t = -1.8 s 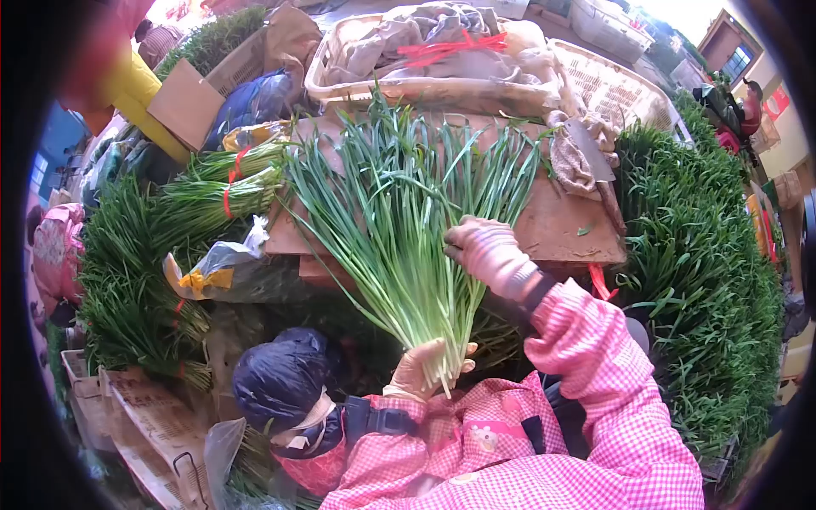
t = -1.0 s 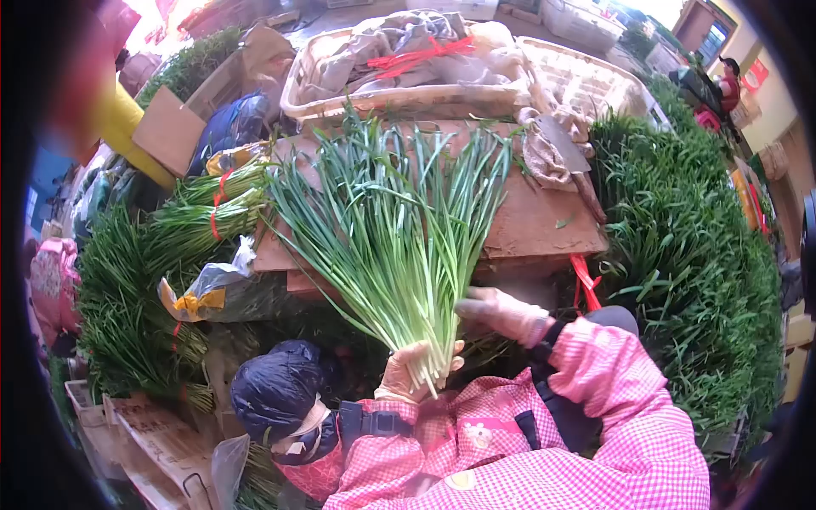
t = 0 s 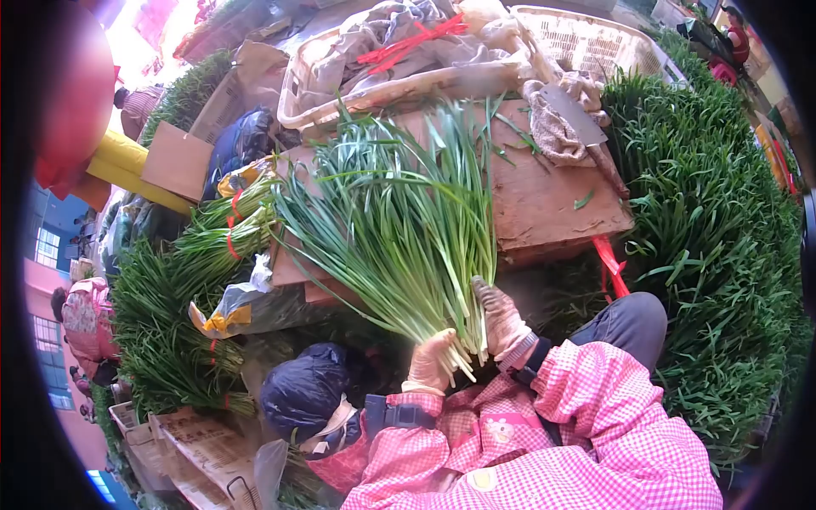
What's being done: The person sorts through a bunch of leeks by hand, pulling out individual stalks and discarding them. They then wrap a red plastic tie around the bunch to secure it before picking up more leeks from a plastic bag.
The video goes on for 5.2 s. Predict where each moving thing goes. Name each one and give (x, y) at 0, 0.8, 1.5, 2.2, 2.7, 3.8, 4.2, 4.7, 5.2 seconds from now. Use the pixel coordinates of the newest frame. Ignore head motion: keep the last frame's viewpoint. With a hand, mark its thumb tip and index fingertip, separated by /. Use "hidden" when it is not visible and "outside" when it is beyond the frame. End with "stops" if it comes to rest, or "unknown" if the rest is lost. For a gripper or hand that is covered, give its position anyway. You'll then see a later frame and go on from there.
bunch of green leeks: (405, 232) (400, 234) (403, 235) (399, 237) (401, 237) (401, 234) (399, 239) (388, 243) (386, 244)
left hand: (445, 337)/(452, 324) (437, 335)/(454, 315) (438, 337)/(459, 317) (435, 338)/(451, 320) (434, 331)/(459, 308) (429, 331)/(454, 308) (430, 330)/(449, 315) (417, 338)/(433, 315) (415, 335)/(433, 315)
right hand: (479, 280)/(464, 285) (449, 219)/(451, 199) (491, 175)/(484, 174) (433, 215)/(437, 210) (439, 226)/(436, 215) (437, 185)/(439, 179) (422, 280)/(415, 255) (425, 276)/(426, 226) (391, 252)/(382, 236)

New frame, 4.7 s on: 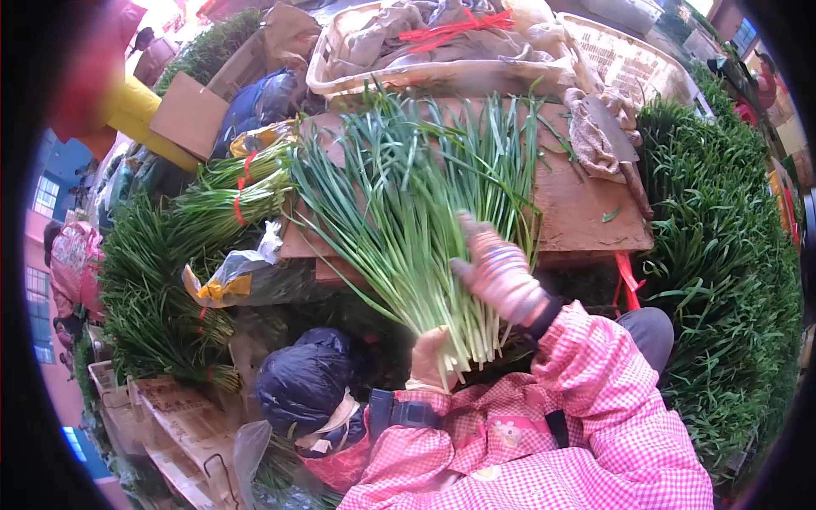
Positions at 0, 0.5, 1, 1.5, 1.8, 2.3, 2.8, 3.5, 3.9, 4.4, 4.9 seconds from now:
bunch of green leeks: (421, 227) (417, 228) (410, 228) (409, 224) (404, 226) (406, 225) (404, 225) (406, 224) (409, 228) stops
right hand: (457, 267)/(464, 216) (428, 238)/(420, 219) (412, 213)/(395, 195) (417, 147)/(416, 134) (405, 199)/(412, 188) (396, 177)/(397, 172) (416, 181)/(418, 177) (415, 170)/(418, 162) (418, 179)/(418, 174) (439, 223)/(441, 211) (437, 222)/(430, 207)

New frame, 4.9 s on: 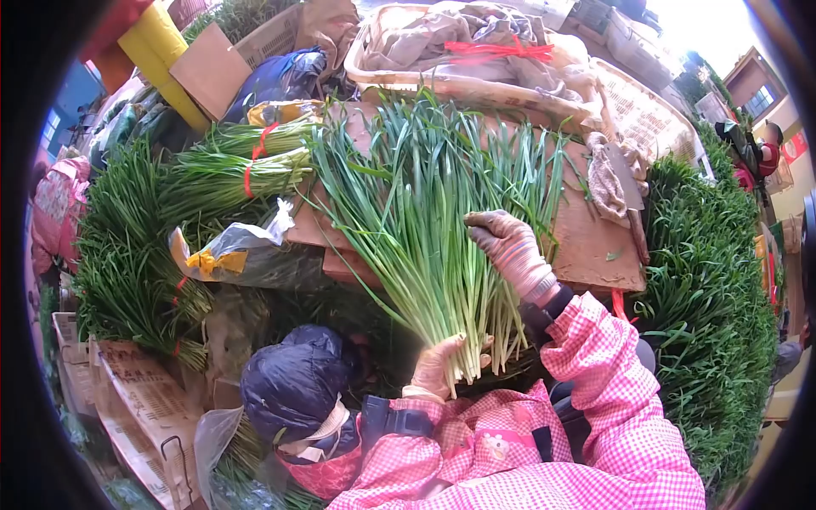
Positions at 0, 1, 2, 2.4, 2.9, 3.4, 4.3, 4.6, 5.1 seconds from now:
bunch of green leeks: (439, 233) (428, 232) (449, 242) (489, 221) (443, 221) (437, 228) (431, 237) (449, 239) (468, 237)
left hand: (460, 339)/(474, 329) (462, 338)/(473, 332) (469, 343)/(479, 336) (455, 333)/(467, 327) (481, 332)/(486, 331) (479, 333)/(483, 332) (476, 345)/(486, 342) (475, 344)/(477, 337) (472, 346)/(472, 337)
right hand: (468, 234)/(463, 218) (447, 342)/(442, 333) (552, 269)/(556, 257) (520, 313)/(505, 306) (505, 315)/(494, 320) (507, 308)/(498, 295) (492, 316)/(490, 304) (485, 316)/(480, 306) (490, 310)/(476, 312)

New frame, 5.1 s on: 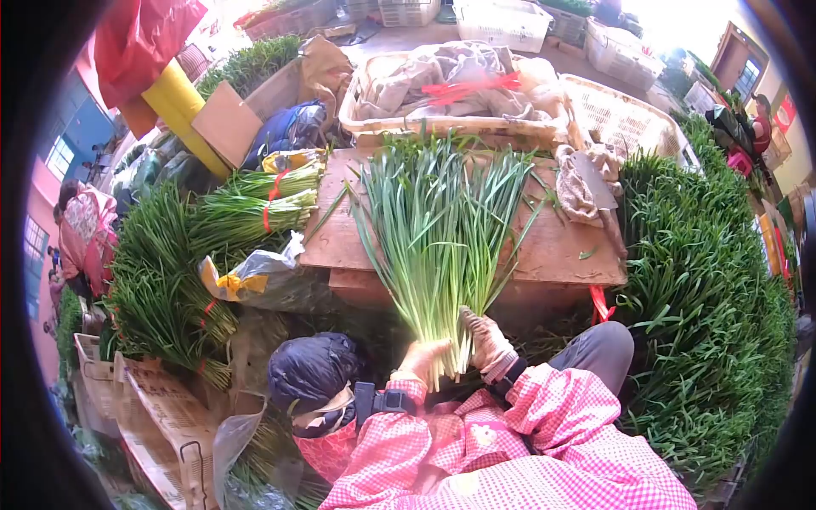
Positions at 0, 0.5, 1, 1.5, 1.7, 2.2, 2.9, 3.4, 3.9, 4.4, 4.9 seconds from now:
bunch of green leeks: (440, 249) (442, 248) (448, 251) (447, 250) (445, 253) (447, 249) (442, 233) (446, 226) (429, 219) (414, 184) (407, 144)
left hand: (450, 339)/(452, 334) (433, 322)/(428, 314) (438, 308)/(448, 312) (427, 307)/(458, 305) (432, 306)/(475, 300) (443, 308)/(481, 303) (451, 323)/(463, 314) (445, 325)/(461, 316) (413, 312)/(450, 287) (376, 253)/(430, 224) (353, 213)/(415, 194)
right hand: (464, 308)/(453, 312) (463, 313)/(457, 308) (468, 312)/(462, 306) (468, 309)/(471, 310) (495, 312)/(503, 309) (437, 394)/(427, 389) (468, 300)/(472, 314) (469, 305)/(467, 309) (512, 308)/(505, 298) (518, 226)/(532, 200) (419, 292)/(413, 273)

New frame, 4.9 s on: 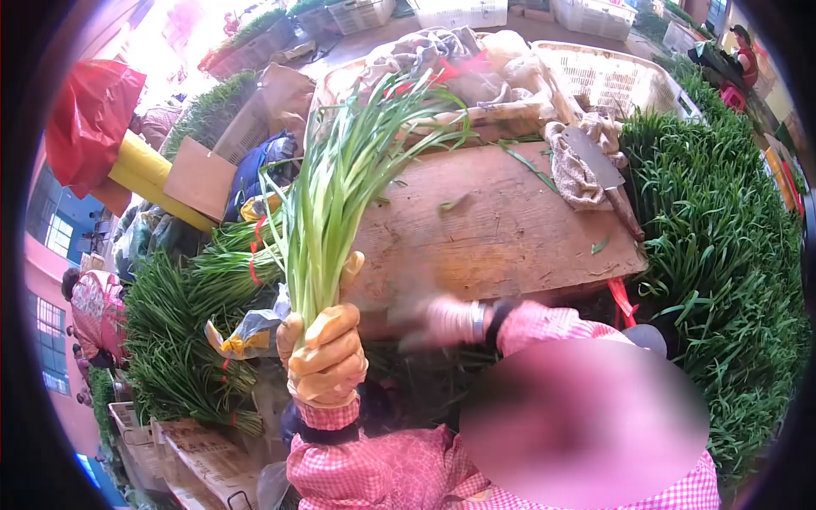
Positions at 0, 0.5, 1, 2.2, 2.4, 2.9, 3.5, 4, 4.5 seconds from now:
bunch of green leeks: (331, 204) (391, 235) (415, 261) (451, 239) (453, 237) (437, 203) (445, 228) (437, 235) (435, 237)
left hand: (286, 313)/(360, 261) (383, 338)/(430, 310) (425, 356)/(442, 349) (369, 331)/(358, 299) (366, 334)/(356, 297) (340, 316)/(336, 276) (347, 331)/(350, 297) stops
right hand: (411, 339)/(403, 316) (414, 317)/(399, 297) (452, 352)/(448, 347) (432, 353)/(423, 349) (425, 322)/(410, 319) (406, 288)/(393, 275) (454, 287)/(446, 284) (494, 211)/(491, 203) (485, 223)/(483, 219)

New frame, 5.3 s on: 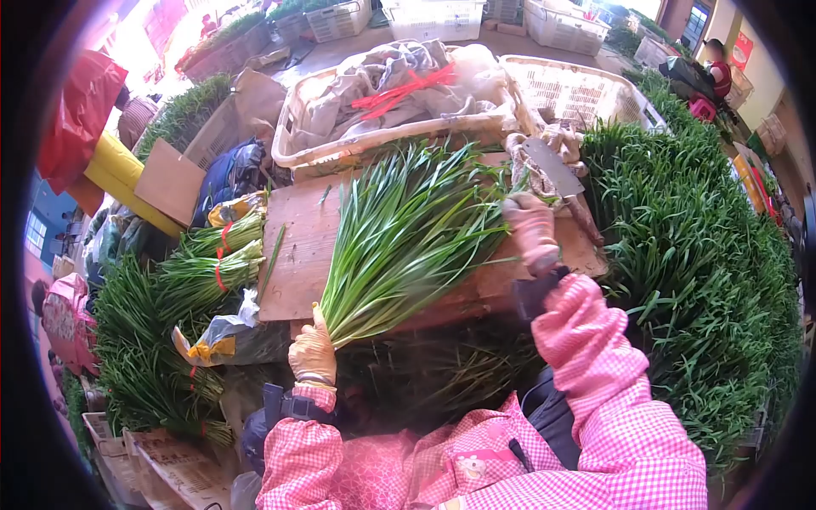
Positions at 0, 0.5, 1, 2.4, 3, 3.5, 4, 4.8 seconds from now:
bunch of green leeks: (402, 242) (399, 243) (395, 243) (406, 249) (427, 243) (432, 243) stops
left hand: (314, 337)/(311, 303) (313, 338)/(310, 303) (314, 337)/(310, 303) (414, 357)/(428, 350) (423, 357)/(436, 343) (428, 358)/(438, 344) (427, 359)/(436, 343) (421, 358)/(432, 344)
right hand: (497, 211)/(498, 214) (459, 244)/(457, 237) (474, 216)/(478, 213) (453, 364)/(439, 339) (615, 321)/(619, 306) (595, 318)/(597, 306) (664, 118)/(654, 107) (604, 339)/(606, 332)

